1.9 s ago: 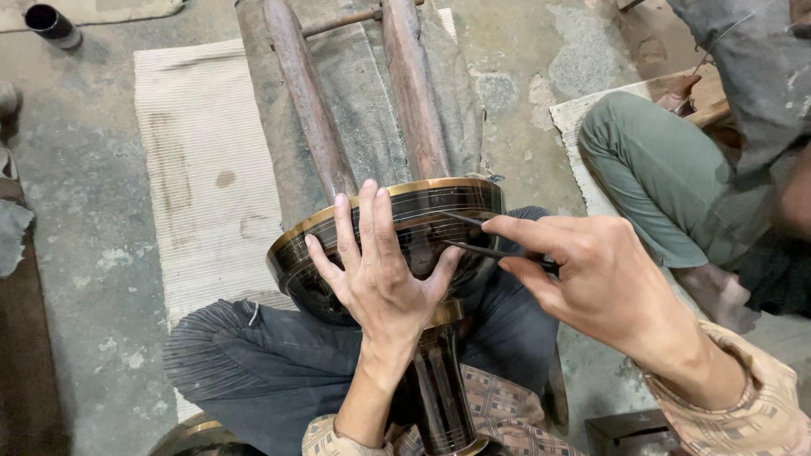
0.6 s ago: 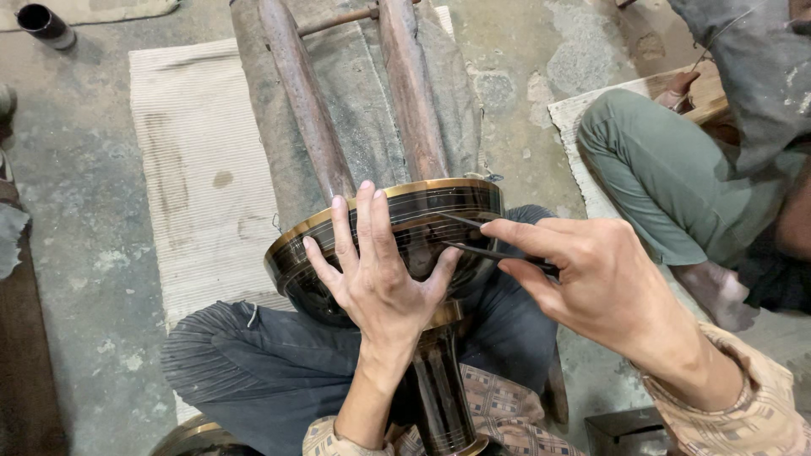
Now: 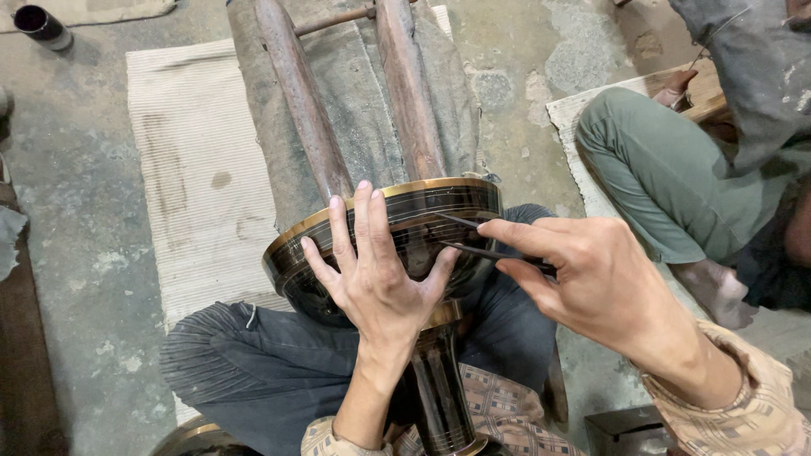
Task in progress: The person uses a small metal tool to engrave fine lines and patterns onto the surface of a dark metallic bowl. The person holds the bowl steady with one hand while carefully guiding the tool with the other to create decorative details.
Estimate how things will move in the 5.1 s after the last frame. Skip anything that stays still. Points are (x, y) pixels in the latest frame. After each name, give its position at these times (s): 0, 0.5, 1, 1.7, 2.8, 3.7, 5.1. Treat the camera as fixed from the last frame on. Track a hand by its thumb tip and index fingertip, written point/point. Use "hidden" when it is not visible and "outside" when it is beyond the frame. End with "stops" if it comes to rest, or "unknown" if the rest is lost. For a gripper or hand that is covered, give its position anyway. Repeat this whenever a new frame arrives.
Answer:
dark metal divider compass: (499, 243) (437, 247) (443, 249) (456, 259) hidden hidden (505, 192)
left hand: (454, 250)/(374, 190) (388, 235)/(379, 192) (369, 225)/(377, 190) (367, 224)/(375, 190) (366, 225)/(378, 195) (363, 223)/(374, 191) (436, 344)/(352, 312)
right hand: (503, 268)/(485, 222) (498, 274)/(452, 235) (460, 291)/(435, 250) (480, 310)/(456, 263) (514, 267)/(461, 228) (496, 223)/(456, 216) (486, 216)/(493, 182)

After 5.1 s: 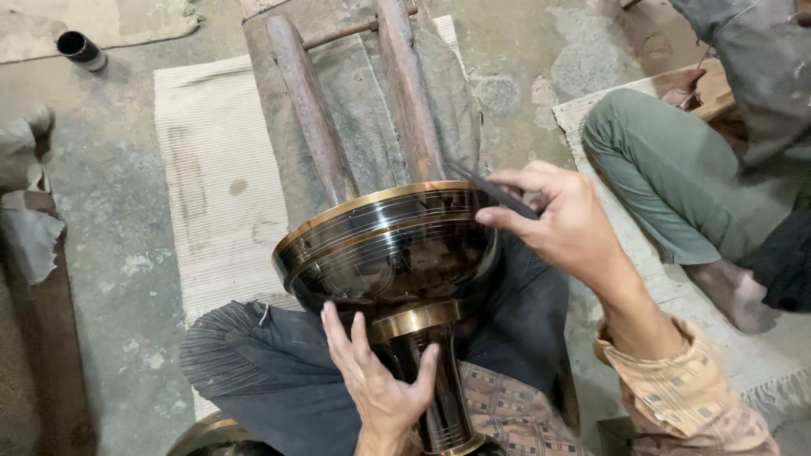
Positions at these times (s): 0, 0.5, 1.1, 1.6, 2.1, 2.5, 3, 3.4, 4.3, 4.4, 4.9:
dark metal divider compass: (499, 194) (496, 239) (496, 242) (488, 239) (448, 248) (442, 249) (452, 260) (457, 257) (487, 212) (491, 207) (504, 188)
left hand: (434, 344)/(351, 310) (452, 251)/(370, 186) (450, 253)/(363, 189) (444, 253)/(366, 190) (369, 225)/(362, 185) (369, 229)/(363, 188) (368, 228)/(363, 189) (367, 230)/(364, 192) (365, 232)/(360, 189) (367, 242)/(355, 199) (424, 366)/(340, 333)
right hand: (481, 217)/(488, 184) (499, 266)/(493, 218) (500, 269)/(487, 223) (495, 262)/(477, 215) (466, 284)/(449, 257) (454, 295)/(429, 250) (487, 304)/(440, 254) (512, 288)/(469, 252) (478, 223)/(467, 217) (487, 226)/(460, 221) (486, 219)/(489, 195)

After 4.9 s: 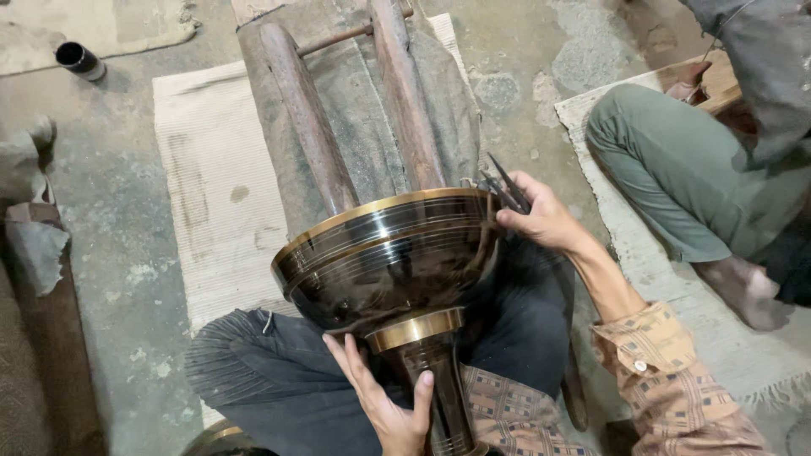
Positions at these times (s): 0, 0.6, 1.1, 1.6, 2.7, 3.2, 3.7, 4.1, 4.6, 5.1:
black and brass pedestal bowl: (402, 271) (407, 269) (403, 264) (401, 265) (386, 274) (393, 271) (401, 267) (406, 263) (404, 260) (409, 256)
dark metal divider compass: (508, 189) (492, 230) (486, 243) (482, 246) (429, 251) (449, 260) hidden hidden hidden hidden
left hand: (429, 369)/(345, 336) (445, 269)/(355, 218) (448, 253)/(365, 196) (448, 253)/(363, 199) (371, 231)/(356, 194) (370, 231)/(358, 197) (369, 233)/(360, 203) stops
right hand: (491, 220)/(493, 196) (488, 247)/(478, 204) (495, 270)/(482, 226) (493, 273)/(474, 229) (443, 302)/(419, 252) (487, 309)/(440, 260) (512, 285)/(465, 241) (511, 285)/(460, 236) (483, 240)/(462, 221) (481, 237)/(493, 228)

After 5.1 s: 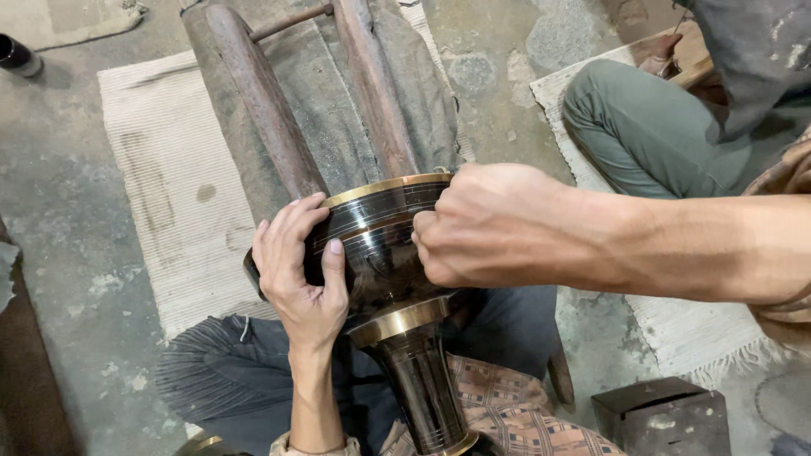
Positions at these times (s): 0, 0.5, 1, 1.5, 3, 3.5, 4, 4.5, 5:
dark metal divider compass: hidden hidden hidden (527, 285) (482, 352) stops
dark-handled engraving tool: hidden hidden hidden hidden hidden (590, 300) (538, 259) (442, 228) (444, 233)
left hand: (334, 238)/(323, 215) (334, 239)/(322, 214) (334, 242)/(325, 219) (335, 239)/(320, 215) (348, 344)/(327, 327) (339, 336)/(317, 322) (287, 268)/(252, 244) (289, 246)/(252, 218) (300, 237)/(278, 220)
right hand: (455, 238)/(467, 228) (450, 243)/(467, 230) (458, 244)/(446, 233) (512, 299)/(528, 265) (535, 332)/(549, 306) (582, 296)/(581, 290) (544, 249)/(561, 226) (404, 246)/(414, 194) (399, 245)/(399, 217)

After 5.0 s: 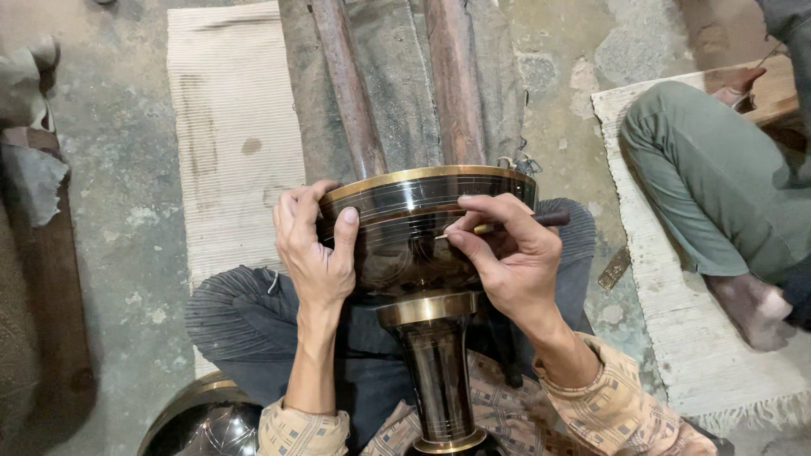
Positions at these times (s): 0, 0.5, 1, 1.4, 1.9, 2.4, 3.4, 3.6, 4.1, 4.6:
dark-handled engraving tool: (504, 227) (502, 225) (502, 228) (501, 229) (501, 228) (501, 226) (508, 235) (510, 239) (515, 245) (514, 249)
right hand: (454, 231)/(462, 202) (450, 228)/(459, 210) (450, 235)/(460, 243) (451, 237)/(459, 247) (452, 241)/(462, 254) (454, 244)/(467, 258) (462, 255)/(473, 267) (470, 263)/(480, 273) (476, 268)/(485, 276) (475, 269)/(489, 277)

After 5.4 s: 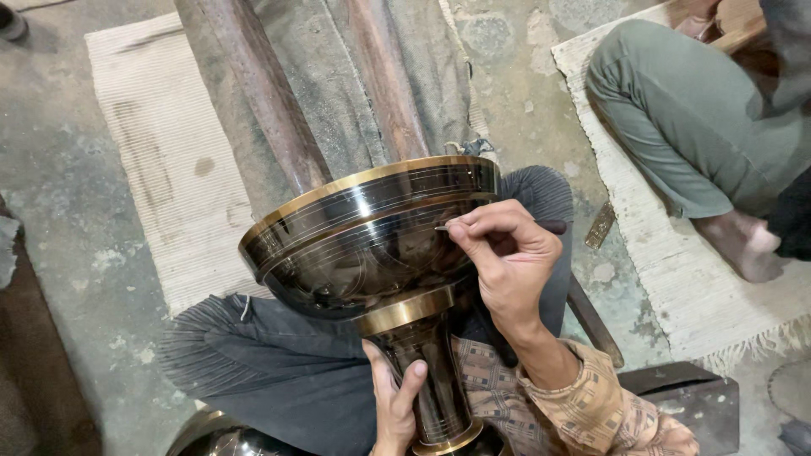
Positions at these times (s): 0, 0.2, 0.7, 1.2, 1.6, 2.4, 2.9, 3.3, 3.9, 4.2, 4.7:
dark-handled engraving tool: (501, 227) (503, 228) (503, 228) (506, 234) (504, 244) (494, 264) (488, 274) (483, 278) (458, 218) stops
left hand: (417, 364)/(370, 332) (419, 365)/(374, 333) (420, 364)/(374, 332) (422, 362)/(374, 335) (425, 362)/(371, 335) (425, 364)/(372, 333) (426, 364)/(372, 331) (424, 365)/(369, 333) (423, 360)/(368, 329) (424, 356)/(368, 319) (360, 173)/(342, 174)
right hand: (456, 225)/(469, 230) (456, 227)/(469, 232) (457, 225)/(468, 232) (458, 231)/(472, 240) (457, 240)/(470, 252) (448, 255)/(462, 270) (440, 267)/(453, 282) (434, 270)/(447, 286) (405, 232)/(416, 241) (402, 229)/(412, 238) (400, 230)/(409, 236)

